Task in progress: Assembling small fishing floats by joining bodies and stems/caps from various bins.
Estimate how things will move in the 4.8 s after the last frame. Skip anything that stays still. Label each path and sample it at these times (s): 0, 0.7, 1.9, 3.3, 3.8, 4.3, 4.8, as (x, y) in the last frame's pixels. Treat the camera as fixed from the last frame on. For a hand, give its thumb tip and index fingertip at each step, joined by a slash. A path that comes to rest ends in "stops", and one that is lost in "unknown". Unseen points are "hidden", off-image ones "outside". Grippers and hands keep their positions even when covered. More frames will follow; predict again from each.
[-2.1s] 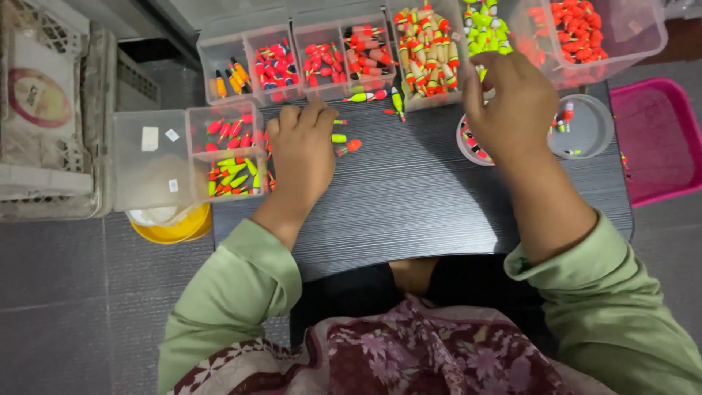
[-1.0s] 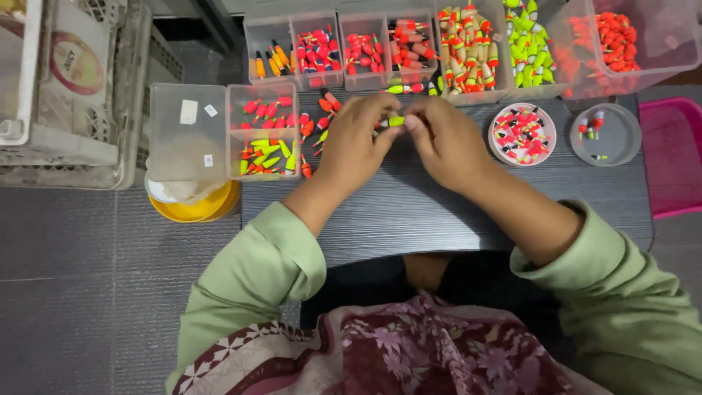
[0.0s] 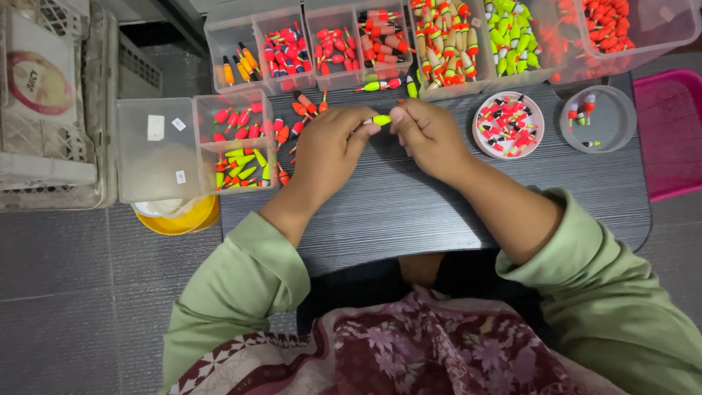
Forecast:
left hand: (375, 125)/(376, 115) (371, 118)/(374, 113) (374, 129)/(380, 118) (313, 187)/(285, 178) (328, 193)/(319, 190) (397, 151)/(384, 122) (392, 137)/(383, 129)
right hand: (397, 108)/(394, 134) (399, 106)/(398, 130) (401, 117)/(401, 129) (481, 63)/(487, 62) (415, 134)/(416, 124) (398, 132)/(401, 139) (399, 119)/(399, 134)

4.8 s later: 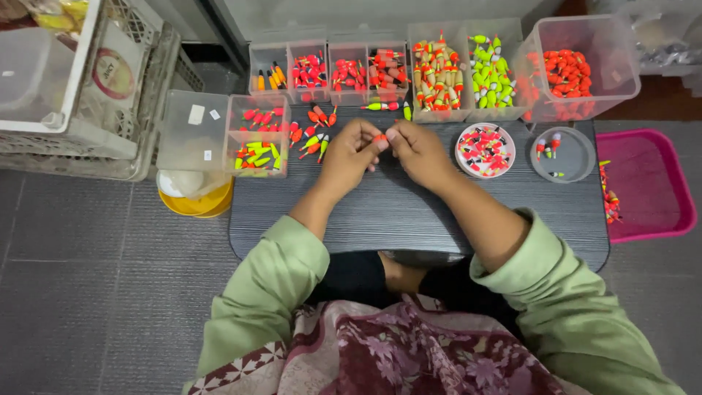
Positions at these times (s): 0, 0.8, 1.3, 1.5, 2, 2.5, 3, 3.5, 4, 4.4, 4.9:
left hand: (384, 142)/(378, 136) (372, 133)/(379, 136) (369, 126)/(378, 131) (377, 136)/(381, 129) (378, 136)/(377, 124) (341, 123)/(343, 107) (320, 142)/(326, 119) (322, 134)/(332, 122) (377, 138)/(379, 118) (388, 138)/(383, 123) (390, 138)/(385, 127)
right hand: (392, 129)/(391, 142) (391, 126)/(390, 135) (391, 126)/(389, 127) (394, 127)/(389, 134) (396, 131)/(391, 137) (454, 87)/(454, 90) (519, 65)/(527, 50) (398, 127)/(396, 118) (386, 142)/(386, 128) (392, 135)/(397, 137) (395, 129)/(397, 134)

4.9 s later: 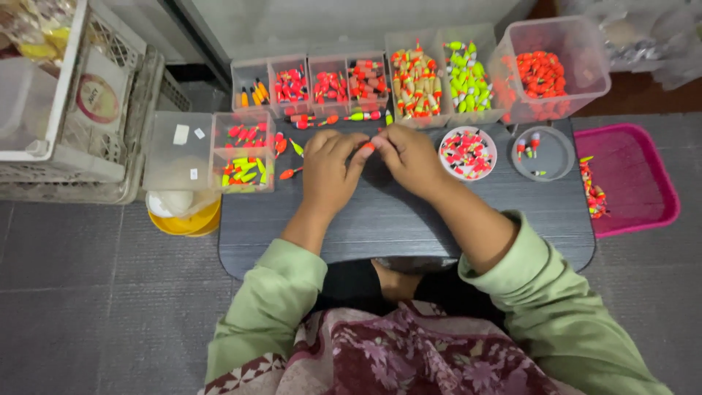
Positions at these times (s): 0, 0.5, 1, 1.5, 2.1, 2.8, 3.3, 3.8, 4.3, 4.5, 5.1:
orange float body: (287, 174) (287, 174) (287, 174) (287, 174) hidden hidden (340, 174) (350, 151) (355, 153) (357, 151) (351, 150)
left hand: (371, 149)/(365, 139) (367, 148)/(364, 143) (379, 159)/(364, 139) (371, 149)/(367, 140) (341, 164)/(326, 137) (334, 172)/(343, 162) (339, 178)/(338, 171) (351, 158)/(352, 148) (354, 150)/(360, 149) (359, 156)/(360, 146) (356, 153)/(356, 143)
right hand: (374, 140)/(378, 145) (375, 137)/(377, 143) (378, 136)/(379, 142) (375, 136)/(377, 142) (437, 97)/(434, 93) (355, 187)/(350, 167) (354, 173)/(352, 161) (364, 153)/(362, 153) (366, 144)/(367, 160) stops

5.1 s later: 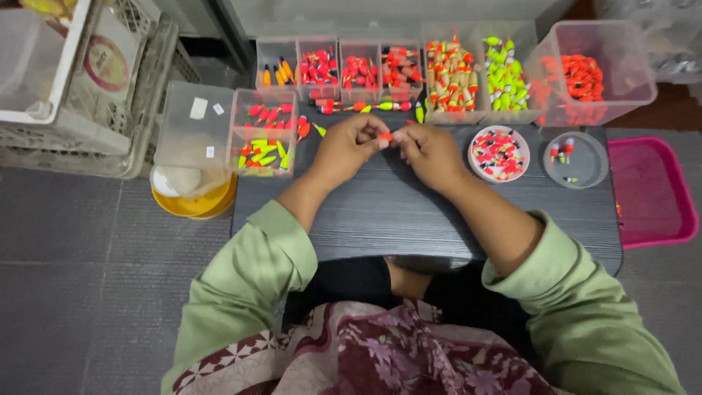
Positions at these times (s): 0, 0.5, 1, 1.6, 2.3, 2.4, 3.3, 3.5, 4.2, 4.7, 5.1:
neon yellow float with white tip: hidden hidden hidden (364, 130) (386, 137) (386, 137) (390, 134) (389, 133) (389, 135) (389, 135) hidden
left hand: (385, 142)/(385, 131) (384, 138)/(386, 135) (382, 141)/(388, 133) (353, 136)/(362, 126) (383, 139)/(389, 133) (385, 137)/(390, 131) (386, 138)/(388, 130) (387, 137)/(388, 126) (386, 139)/(387, 129) (387, 139)/(390, 128) (374, 127)/(376, 99)
right hand: (396, 132)/(396, 146) (398, 130)/(398, 144) (393, 133)/(393, 148) (561, 52)/(575, 47) (397, 138)/(397, 145) (401, 135)/(397, 150) (402, 131)/(398, 144) (401, 131)/(398, 143) (401, 134)/(397, 146) (399, 135)/(398, 145) (453, 108)/(446, 109)

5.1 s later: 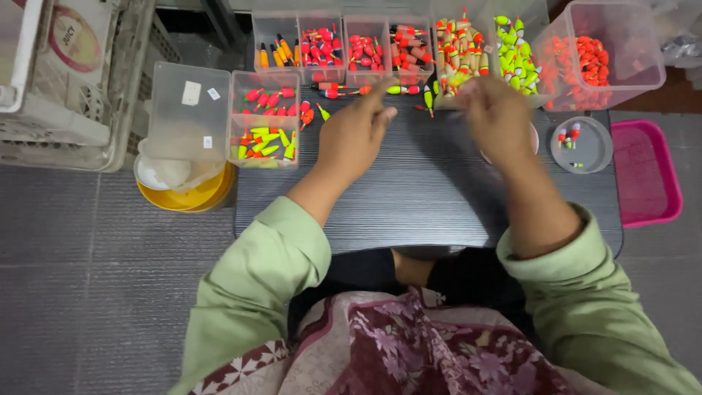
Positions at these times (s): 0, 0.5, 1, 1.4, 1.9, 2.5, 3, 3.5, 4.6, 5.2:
neon yellow float with white tip: (370, 94) (370, 94) (370, 94) (370, 94) (370, 94) (370, 94) (370, 94) (370, 94) (377, 93) (394, 123)
neon yellow float with white tip: (394, 90) (366, 90) (392, 101) (390, 113) (380, 110) (382, 107) (379, 103) (378, 103) hidden hidden
neon yellow float with white tip: (428, 98) (428, 98) (428, 98) (428, 98) (428, 98) (428, 98) (428, 98) (428, 98) (428, 98) (409, 110)
left hand: (392, 112)/(393, 82) (364, 97)/(366, 79) (385, 103)/(388, 111) (395, 120)/(386, 121) (387, 118)/(382, 106) (383, 104)/(385, 106) (377, 99)/(380, 107) (373, 97)/(376, 107) (377, 113)/(383, 95) (393, 122)/(395, 108)
right hand: (470, 91)/(462, 92) (392, 98)/(389, 89) (399, 98)/(397, 95) (405, 105)/(402, 120) (402, 111)/(398, 117) (403, 109)/(399, 118) (404, 105)/(396, 112) (403, 106)/(396, 112) (473, 64)/(479, 96) (417, 123)/(416, 112)

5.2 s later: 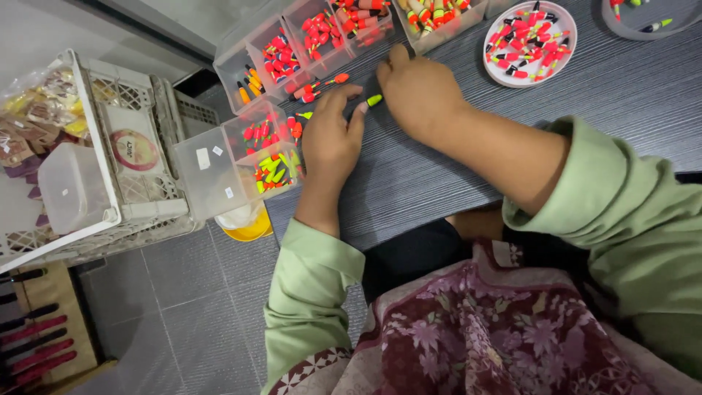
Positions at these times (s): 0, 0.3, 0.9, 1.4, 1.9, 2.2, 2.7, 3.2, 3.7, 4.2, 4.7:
neon yellow float with white tip: (373, 101) (363, 122) (363, 122) (363, 122) (363, 122) (363, 122) (363, 122) (363, 122) (363, 122) (361, 119) (358, 117)
neon yellow float with white tip: (381, 79) (372, 93) (348, 83) (350, 85) (351, 89) (350, 89) (355, 91) (355, 89) (358, 87) hidden hidden
red float cap with stem: (408, 72) (408, 72) (408, 72) (408, 72) (408, 72) (408, 72) (408, 72) (408, 72) (408, 72) (408, 72) (385, 90)
left hand: (362, 107)/(360, 90) (362, 99)/(355, 87) (332, 92)/(341, 94) (327, 91)/(343, 90) (335, 94)/(348, 88) (345, 98)/(346, 86) (343, 98)/(354, 86) (343, 97)/(357, 86) (350, 99)/(351, 82) (353, 99)/(356, 81) (367, 105)/(366, 89)
right hand: (400, 86)/(394, 74) (364, 102)/(355, 84) (366, 85)/(362, 77) (362, 74)/(360, 80) (359, 77)/(364, 88) (360, 77)/(367, 99) (361, 76)/(368, 97) (359, 79)/(384, 94) (361, 81)/(389, 94) outside (404, 94)/(396, 79)

